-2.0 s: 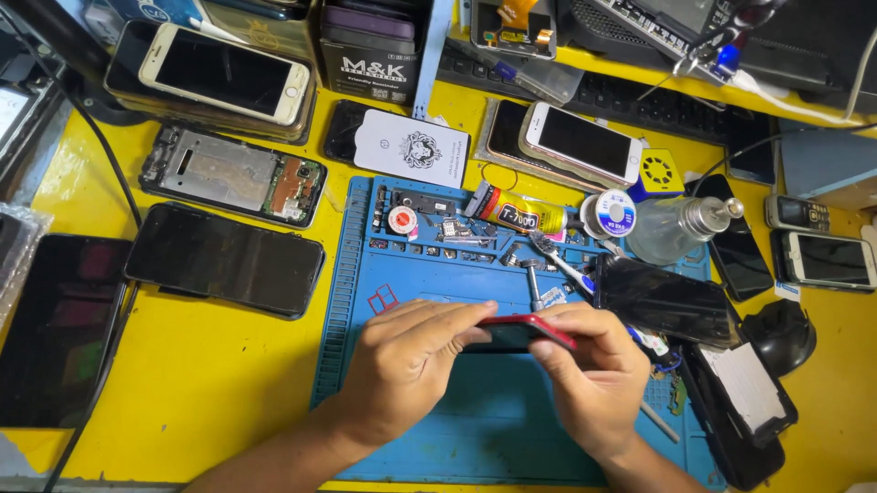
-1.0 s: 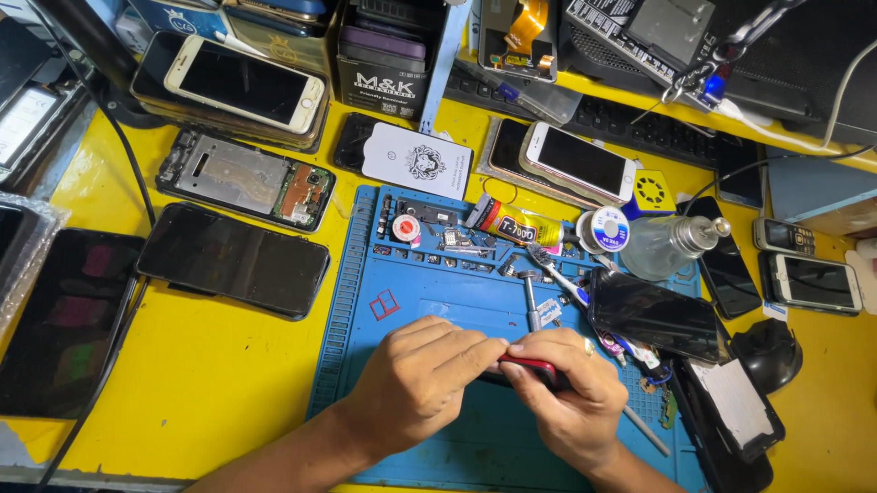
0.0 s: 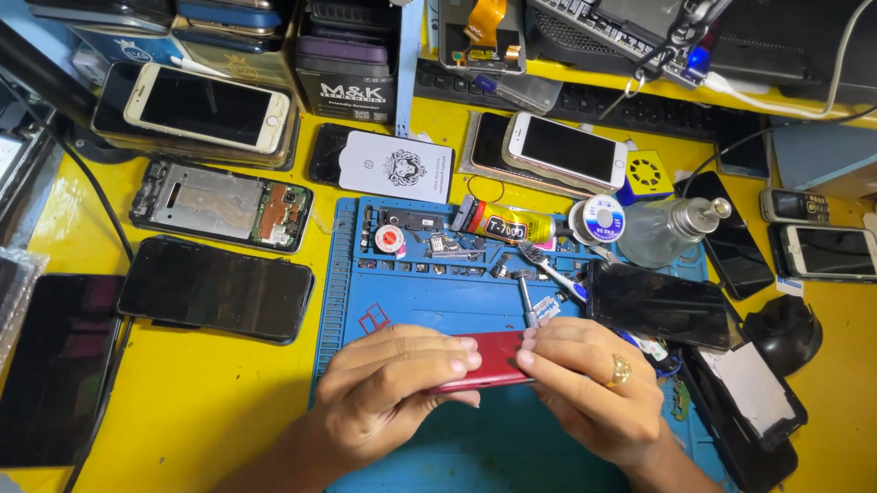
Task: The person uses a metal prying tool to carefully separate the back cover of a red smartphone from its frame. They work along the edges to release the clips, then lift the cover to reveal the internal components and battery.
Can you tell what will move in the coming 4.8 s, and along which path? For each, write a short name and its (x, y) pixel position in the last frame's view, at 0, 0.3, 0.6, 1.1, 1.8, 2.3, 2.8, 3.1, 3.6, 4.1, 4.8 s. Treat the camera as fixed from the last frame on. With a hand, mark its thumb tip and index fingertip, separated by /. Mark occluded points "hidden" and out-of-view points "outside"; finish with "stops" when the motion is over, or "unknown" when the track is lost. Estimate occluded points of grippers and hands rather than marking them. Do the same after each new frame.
red smartphone: (496, 360) (497, 361) (495, 364) (488, 365) (559, 288) (543, 318) (555, 324) (570, 320) (576, 332) (570, 336) (545, 317)
small red SIM tray: (374, 319) (374, 319) (374, 319) (374, 319) (375, 322) (378, 318) (375, 316) (372, 319) (438, 303) (531, 280) (499, 270)
left hand: (480, 396)/(462, 362) (489, 405)/(466, 363) (487, 405)/(463, 361) (486, 398)/(459, 349) (377, 319)/(378, 303) (369, 331)/(387, 305) (364, 334)/(373, 313) (366, 337)/(369, 316) (372, 320)/(384, 319) (536, 277)/(536, 263) (491, 275)/(488, 261)
right hand: (528, 375)/(521, 353) (534, 377)/(524, 360) (531, 375)/(523, 359) (523, 376)/(517, 354) (571, 282)/(557, 270) (547, 298)/(499, 288) (588, 274)/(479, 311) (620, 269)/(494, 308) (613, 279)/(502, 337) (586, 308)/(544, 300) (547, 297)/(530, 261)

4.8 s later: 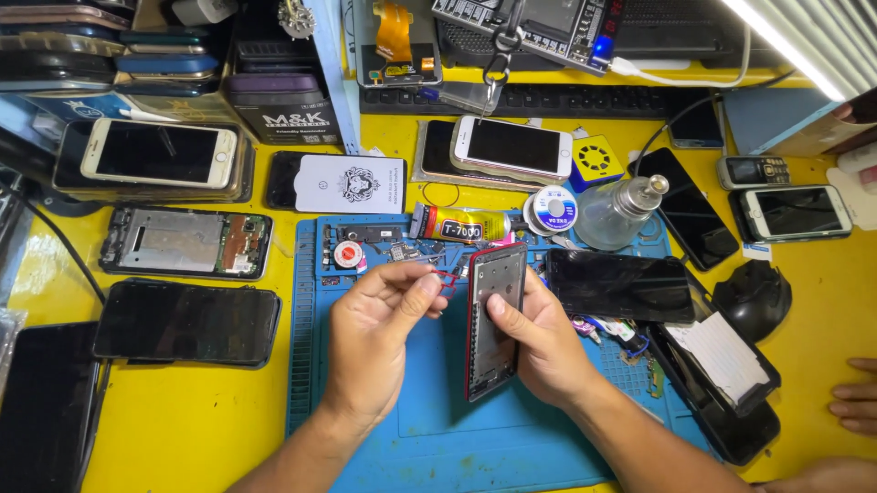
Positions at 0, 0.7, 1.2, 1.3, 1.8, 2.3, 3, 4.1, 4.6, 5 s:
red smartphone: (495, 319) (489, 322) (492, 320) (490, 323) (487, 330) (495, 344) (486, 348) (490, 345) (484, 340) (481, 329)
small red SIM tray: (445, 278) (440, 284) (439, 281) (440, 283) (433, 288) (442, 322) (433, 326) (453, 315) hidden hidden
left hand: (431, 285)/(430, 272) (440, 299)/(431, 278) (440, 304)/(434, 279) (440, 304)/(433, 280) (436, 304)/(428, 282) (436, 344)/(439, 340) (427, 341)/(436, 344) (449, 321)/(450, 279) (452, 312)/(459, 278) (465, 321)/(479, 303)
right hand: (491, 299)/(479, 265) (481, 306)/(477, 271) (485, 310)/(481, 277) (484, 309)/(482, 275) (486, 304)/(479, 274) (481, 313)/(458, 297) (472, 315)/(455, 291) (482, 313)/(471, 288) (486, 306)/(471, 281) (518, 308)/(563, 240)

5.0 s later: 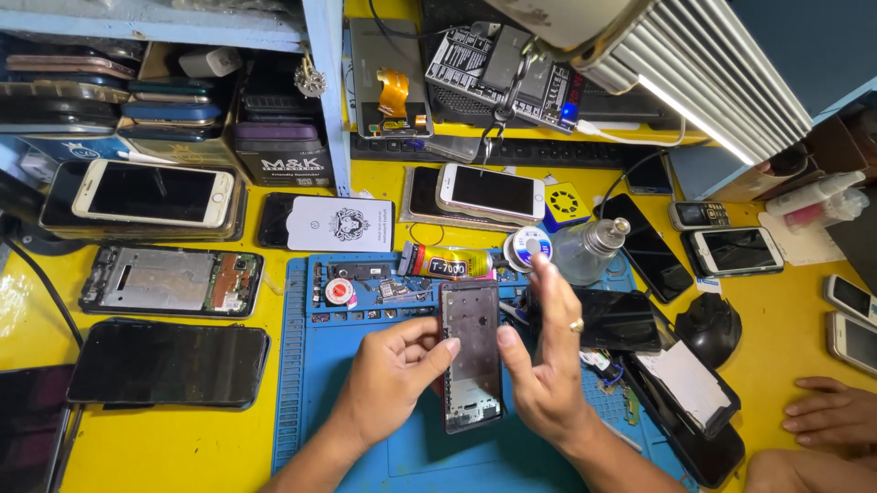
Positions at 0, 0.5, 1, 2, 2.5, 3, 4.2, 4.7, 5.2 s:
red smartphone: (470, 355) (462, 351) (434, 367) (431, 365) (418, 368) (412, 371) (492, 306) (547, 269) (536, 271)
left hand: (456, 347)/(467, 330) (449, 338)/(461, 322) (417, 312)/(499, 337) (420, 312)/(499, 338) (411, 311)/(467, 328) (384, 318)/(489, 332) (442, 335)/(449, 302) outside/(462, 452) (375, 471)/(471, 405)
right hand: (505, 331)/(543, 269) (470, 358)/(485, 288) (505, 404)/(569, 332) (416, 474)/(391, 410) (440, 421)/(428, 354) (490, 343)/(476, 301) (481, 353)/(484, 282) (520, 320)/(531, 255) (506, 324)/(523, 254)

